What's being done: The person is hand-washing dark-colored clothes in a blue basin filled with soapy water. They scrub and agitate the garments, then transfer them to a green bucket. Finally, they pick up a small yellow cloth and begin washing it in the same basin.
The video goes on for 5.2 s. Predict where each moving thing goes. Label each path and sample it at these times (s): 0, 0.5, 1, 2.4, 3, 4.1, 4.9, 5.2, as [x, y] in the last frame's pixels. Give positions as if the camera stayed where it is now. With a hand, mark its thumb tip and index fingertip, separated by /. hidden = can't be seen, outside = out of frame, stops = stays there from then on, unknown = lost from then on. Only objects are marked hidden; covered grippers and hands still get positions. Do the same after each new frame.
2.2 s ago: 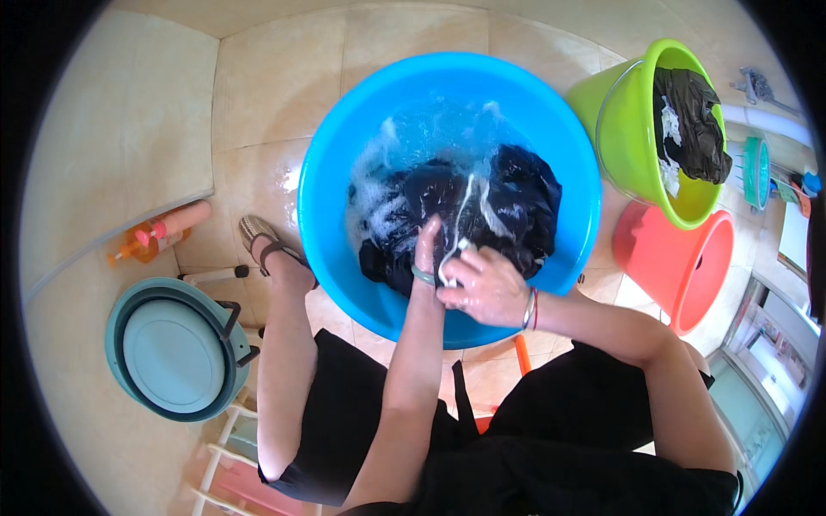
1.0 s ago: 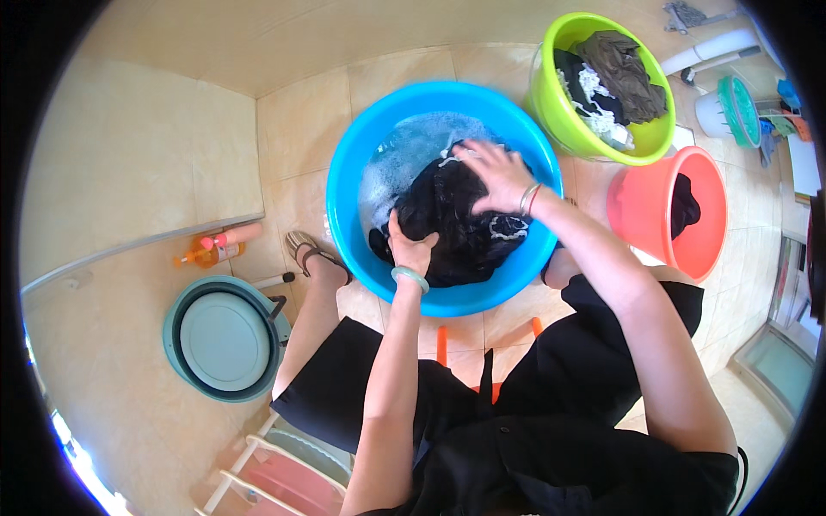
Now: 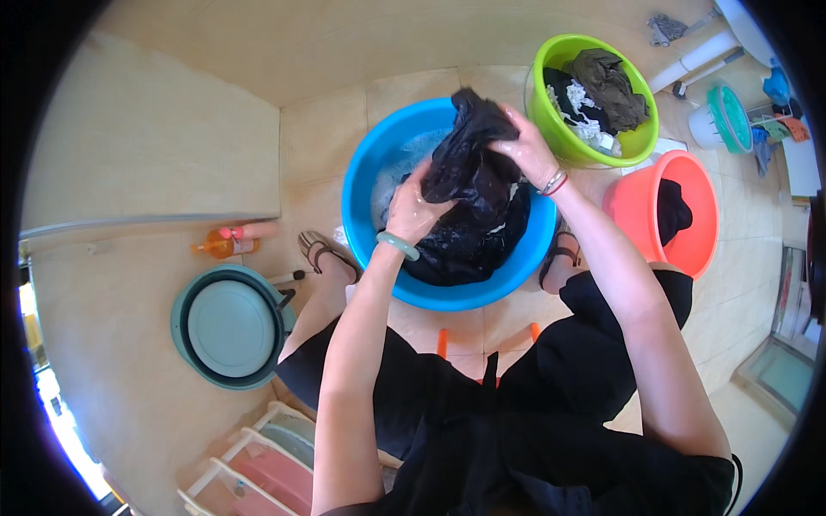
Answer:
black garment with white trim: [472, 174] [459, 197] [471, 210] [446, 183] [475, 237] [494, 216] [474, 216] [468, 211]
left hand: [457, 205]/[431, 162] [435, 184]/[422, 155] [426, 184]/[425, 172] [387, 200]/[430, 189] [438, 222]/[457, 209] [503, 234]/[497, 219] [446, 231]/[414, 184] [451, 224]/[452, 201]
right hand: [489, 146]/[489, 108] [445, 190]/[437, 157] [452, 179]/[444, 165] [447, 185]/[451, 133] [486, 266]/[472, 228] [476, 177]/[471, 158] [493, 169]/[477, 172] [472, 165]/[458, 162]

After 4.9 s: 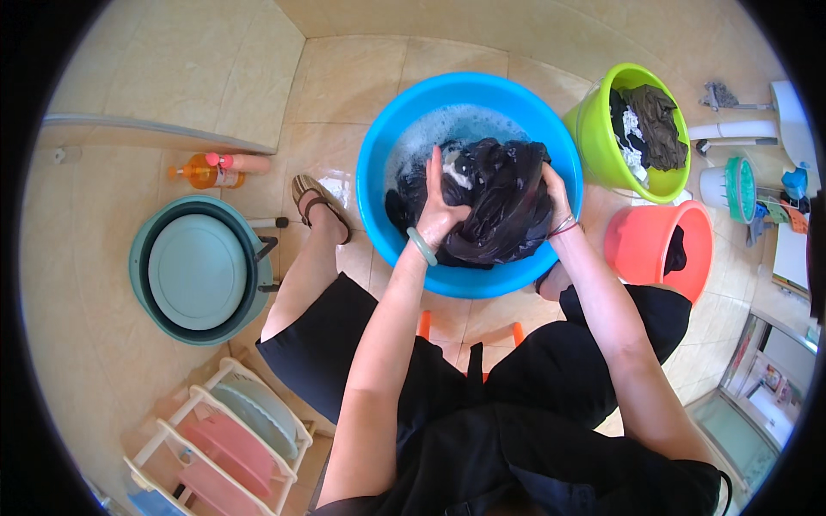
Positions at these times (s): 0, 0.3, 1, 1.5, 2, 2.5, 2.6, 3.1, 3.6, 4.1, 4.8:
black garment with white trim: [501, 204] [502, 198] [503, 207] [493, 229] [494, 184] [496, 194] [530, 197] [503, 227] [476, 235] [499, 214] [468, 187]
left hand: [469, 213]/[442, 154] [483, 207]/[485, 183] [470, 202]/[475, 189] [467, 204]/[472, 168] [414, 176]/[458, 162] [500, 193]/[488, 156] [521, 215]/[535, 184] [544, 293]/[551, 282] [498, 278]/[511, 270] [484, 258]/[510, 248] [403, 102]/[427, 103]
right hand: [534, 163]/[516, 160] [519, 152]/[502, 145] [551, 138]/[499, 135] [505, 183]/[489, 166] [559, 139]/[548, 127] [518, 151]/[488, 149] [516, 161]/[489, 152] [483, 182]/[468, 181] [449, 196]/[452, 203] [499, 140]/[470, 162] [515, 162]/[489, 164]

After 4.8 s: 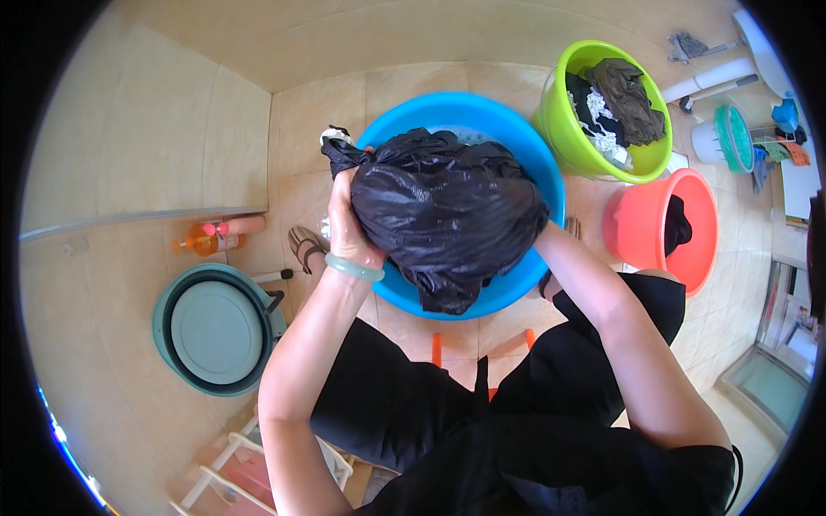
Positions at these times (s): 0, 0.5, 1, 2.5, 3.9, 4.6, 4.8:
black garment with white trim: [445, 213] [442, 157] [463, 196] [613, 118] stops
plain black garment: [411, 223] [411, 223] [411, 223] [411, 223] [460, 224] stops
left hand: [349, 157]/[375, 150] [331, 153]/[372, 128] [413, 225]/[417, 209] [625, 137]/[594, 67] [440, 243]/[422, 202] [447, 234]/[446, 226] [456, 233]/[458, 221]
right hand: [493, 174]/[470, 180] [503, 165]/[465, 176] [500, 152]/[473, 151] [623, 153]/[636, 110] [465, 236]/[453, 198] [467, 227]/[456, 191] [456, 235]/[444, 214]

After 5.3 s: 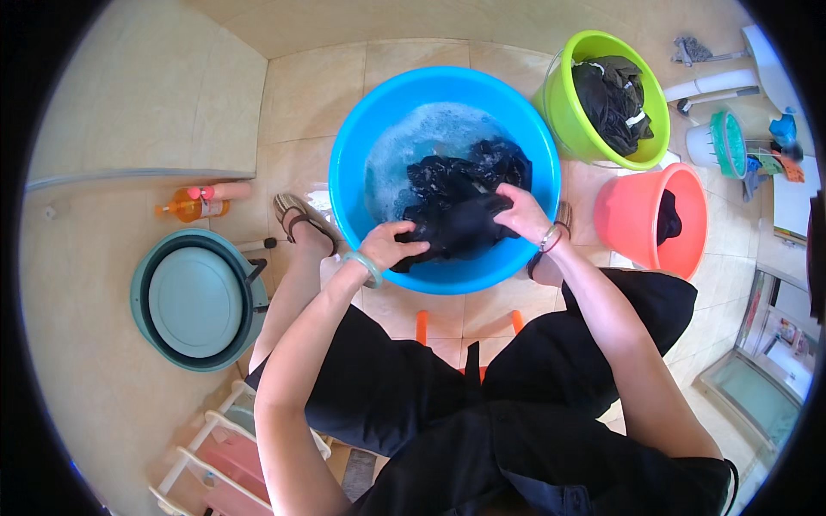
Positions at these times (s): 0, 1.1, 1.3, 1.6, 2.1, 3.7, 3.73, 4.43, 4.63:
plain black garment: [458, 209] [447, 208] [458, 207] [458, 201] [474, 167] [452, 166] [452, 167] [443, 193] [446, 197]
left hand: [427, 247]/[417, 233] [453, 247]/[450, 223] [450, 235]/[445, 213] [440, 175]/[439, 171] [431, 152]/[443, 162] [426, 162]/[446, 161] [426, 165]/[445, 164] [408, 178]/[393, 180] [416, 168]/[406, 161]
right hand: [494, 217]/[492, 204] [495, 191]/[488, 147] [489, 183]/[498, 170] [494, 178]/[490, 182] [508, 136]/[502, 134] [407, 211]/[411, 198] [405, 210]/[412, 198] [448, 171]/[447, 140] [454, 163]/[457, 143]

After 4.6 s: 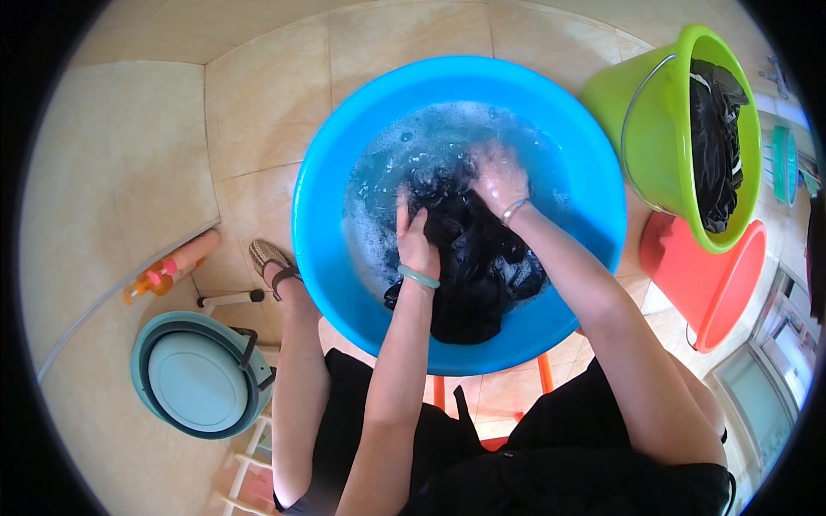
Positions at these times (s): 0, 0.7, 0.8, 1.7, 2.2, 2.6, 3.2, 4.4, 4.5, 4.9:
plain black garment: [465, 258] [482, 244] [474, 252] [462, 275] [474, 240] [468, 263] [472, 254] [474, 240] [469, 244] [469, 268]
left hand: [419, 204]/[405, 186] [418, 202]/[443, 189] [414, 208]/[437, 196] [393, 190]/[415, 179] [403, 214]/[426, 198] [420, 220]/[439, 210] [416, 181]/[428, 169] [406, 188]/[422, 175] [413, 192]/[414, 184] [406, 180]/[433, 173]
right hand: [471, 180]/[474, 151] [401, 281]/[419, 273] [403, 260]/[419, 253] [420, 224]/[424, 209] [389, 302]/[402, 293] [435, 196]/[444, 202] [467, 168]/[474, 152] [485, 156]/[508, 129] [478, 198]/[481, 161] [444, 220]/[443, 209]

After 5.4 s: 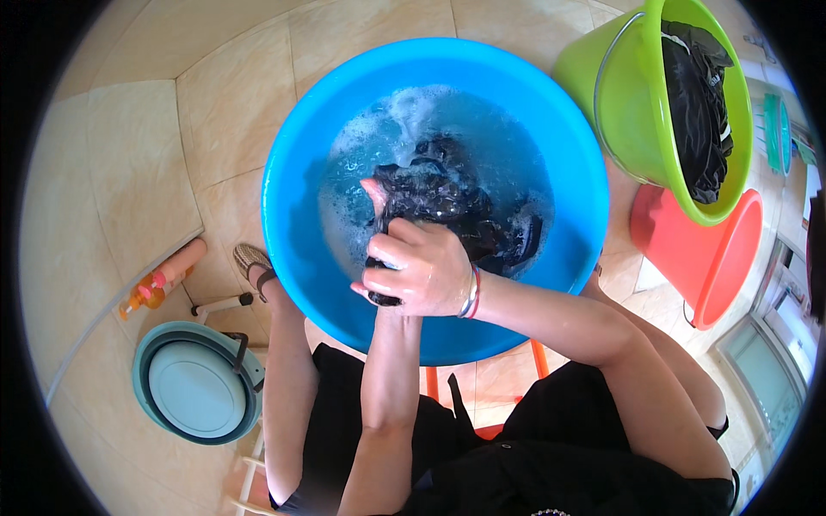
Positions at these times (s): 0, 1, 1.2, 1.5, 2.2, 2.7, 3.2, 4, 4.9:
plain black garment: [449, 217] [457, 242] [451, 217] [462, 231] [446, 275] [431, 292] [428, 244] [455, 229] [474, 246]
left hand: [380, 192]/[404, 173] [389, 166]/[408, 151] [386, 169]/[413, 155] [391, 214]/[413, 193] [342, 260]/[355, 234] [330, 397]/[362, 334] [313, 255]/[313, 235] [368, 152]/[408, 140] [426, 215]/[447, 202]
right hand: [368, 287]/[385, 279] [439, 148]/[445, 132] [420, 273]/[414, 267] [379, 326]/[389, 311] [461, 194]/[474, 195] [476, 227]/[465, 181] [520, 156]/[519, 141] [416, 161]/[428, 139] [437, 175]/[446, 184]

